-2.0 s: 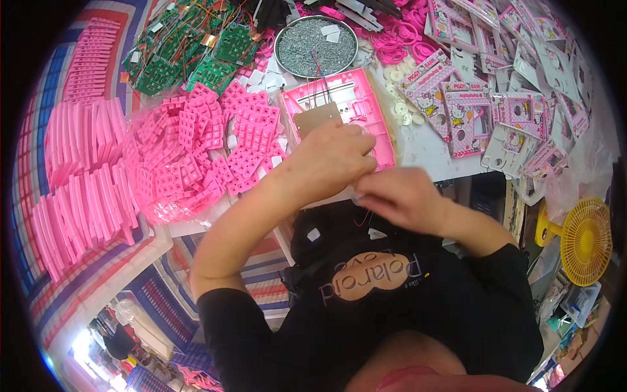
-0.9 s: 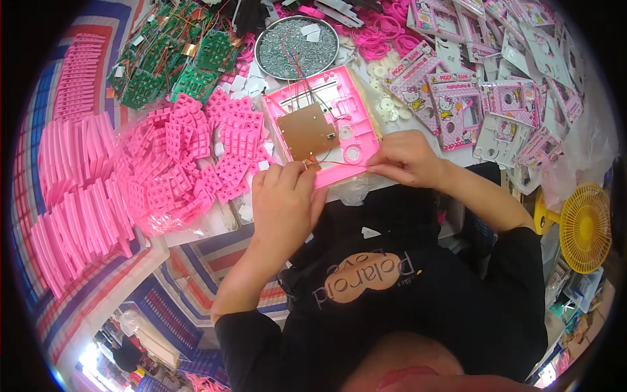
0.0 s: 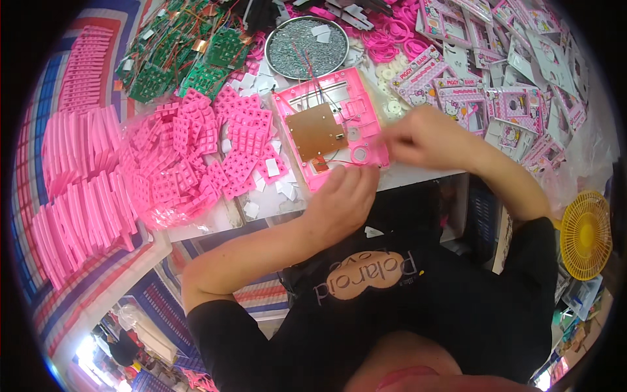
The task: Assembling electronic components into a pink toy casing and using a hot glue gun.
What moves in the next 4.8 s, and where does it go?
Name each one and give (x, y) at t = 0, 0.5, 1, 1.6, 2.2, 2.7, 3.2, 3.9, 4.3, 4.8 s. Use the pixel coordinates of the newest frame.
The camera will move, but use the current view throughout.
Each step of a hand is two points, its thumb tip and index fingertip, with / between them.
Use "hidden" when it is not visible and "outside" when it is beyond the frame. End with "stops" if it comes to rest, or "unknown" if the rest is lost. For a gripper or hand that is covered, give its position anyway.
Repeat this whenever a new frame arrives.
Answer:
left hand: (363, 196)/(373, 172) (362, 198)/(375, 168) (359, 198)/(374, 167) (356, 197)/(376, 167) (361, 195)/(374, 166) (303, 87)/(291, 78) (303, 91)/(296, 87) (311, 98)/(310, 96) (310, 97)/(307, 95) (328, 108)/(326, 106)
right hand: (400, 148)/(381, 141) (392, 156)/(386, 149) (382, 168)/(389, 164) (385, 167)/(387, 163) (344, 115)/(352, 114) (352, 194)/(346, 189) (316, 89)/(317, 77) (334, 120)/(325, 108) (332, 95)/(334, 88) (354, 131)/(357, 126)

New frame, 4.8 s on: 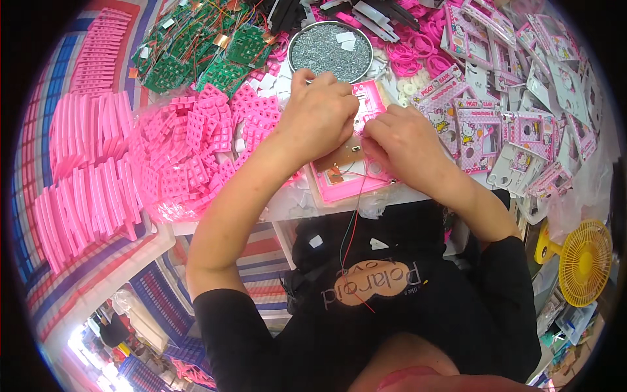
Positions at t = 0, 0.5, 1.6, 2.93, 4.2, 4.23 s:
left hand: (347, 117)/(346, 115) (346, 113)/(338, 105) (344, 112)/(339, 107) (319, 101)/(309, 89) (325, 123)/(326, 118) (326, 125)/(327, 120)
right hand: (371, 143)/(375, 138) (365, 126)/(364, 117) (366, 137)/(357, 122) (322, 98)/(324, 96) (346, 138)/(330, 109) (344, 139)/(328, 109)

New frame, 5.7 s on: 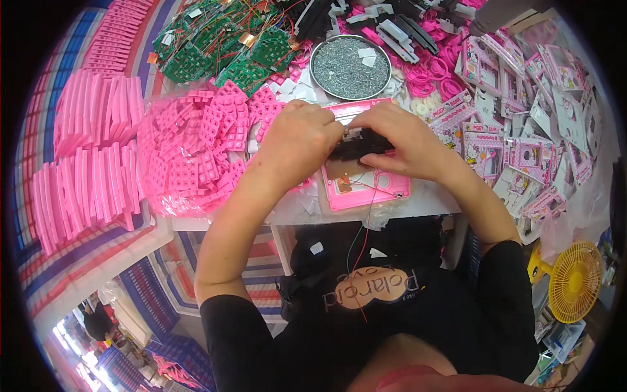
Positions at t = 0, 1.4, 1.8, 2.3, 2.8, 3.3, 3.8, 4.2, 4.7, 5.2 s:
black and gray plastic mechanism: (361, 146) (363, 149) (363, 149) (368, 148) (365, 149) (360, 150) (353, 155) (354, 125) (348, 119) (350, 116)
gray electric screwdriver: hidden hidden (435, 19) (521, 125) (503, 121) (475, 119) (451, 132) hidden hidden hidden
left hand: (330, 140)/(336, 133) (350, 75)/(338, 71) (348, 66)/(333, 66) (365, 151)/(360, 147) (358, 156)/(348, 135) (350, 164)/(345, 144) (355, 170)/(346, 152) (345, 141)/(329, 116) (350, 154)/(336, 120) (350, 148)/(338, 121)

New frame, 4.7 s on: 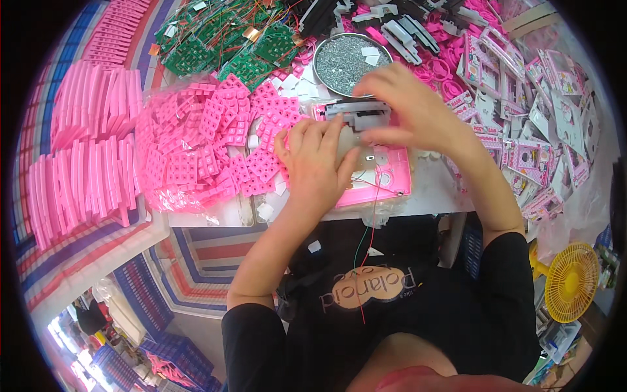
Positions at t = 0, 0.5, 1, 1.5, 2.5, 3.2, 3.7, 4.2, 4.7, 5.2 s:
pink toy casing with wired circuit board: (362, 154) (362, 154) (362, 154) (362, 154) (362, 154) (251, 246) hidden hidden hidden hidden
black and gray plastic mechanism: (357, 115) (359, 111) (375, 108) (375, 108) (375, 108) (208, 236) hidden hidden hidden hidden
gray electric screwdriver: hidden hidden (497, 33) (473, 31) (447, 56) hidden hidden (512, 44) stops
magenta plastic ring: hidden hidden hidden hidden hidden (458, 58) (426, 86) (380, 161) stops
left hand: (353, 151)/(341, 116) (354, 145)/(343, 117) (340, 61)/(332, 60) (371, 119)/(367, 116) (368, 126)/(362, 111) (217, 245)/(195, 203) (288, 257)/(283, 239) (370, 197)/(377, 168) (342, 185)/(345, 121) (42, 197)/(31, 198)
right hand: (372, 112)/(364, 89) (375, 122)/(361, 103) (441, 109)/(435, 85) (430, 46)/(413, 25) (378, 67)/(387, 67) (459, 60)/(459, 50) (433, 92)/(432, 86) (388, 165)/(384, 161) (403, 168)/(393, 154) (398, 171)/(391, 157)

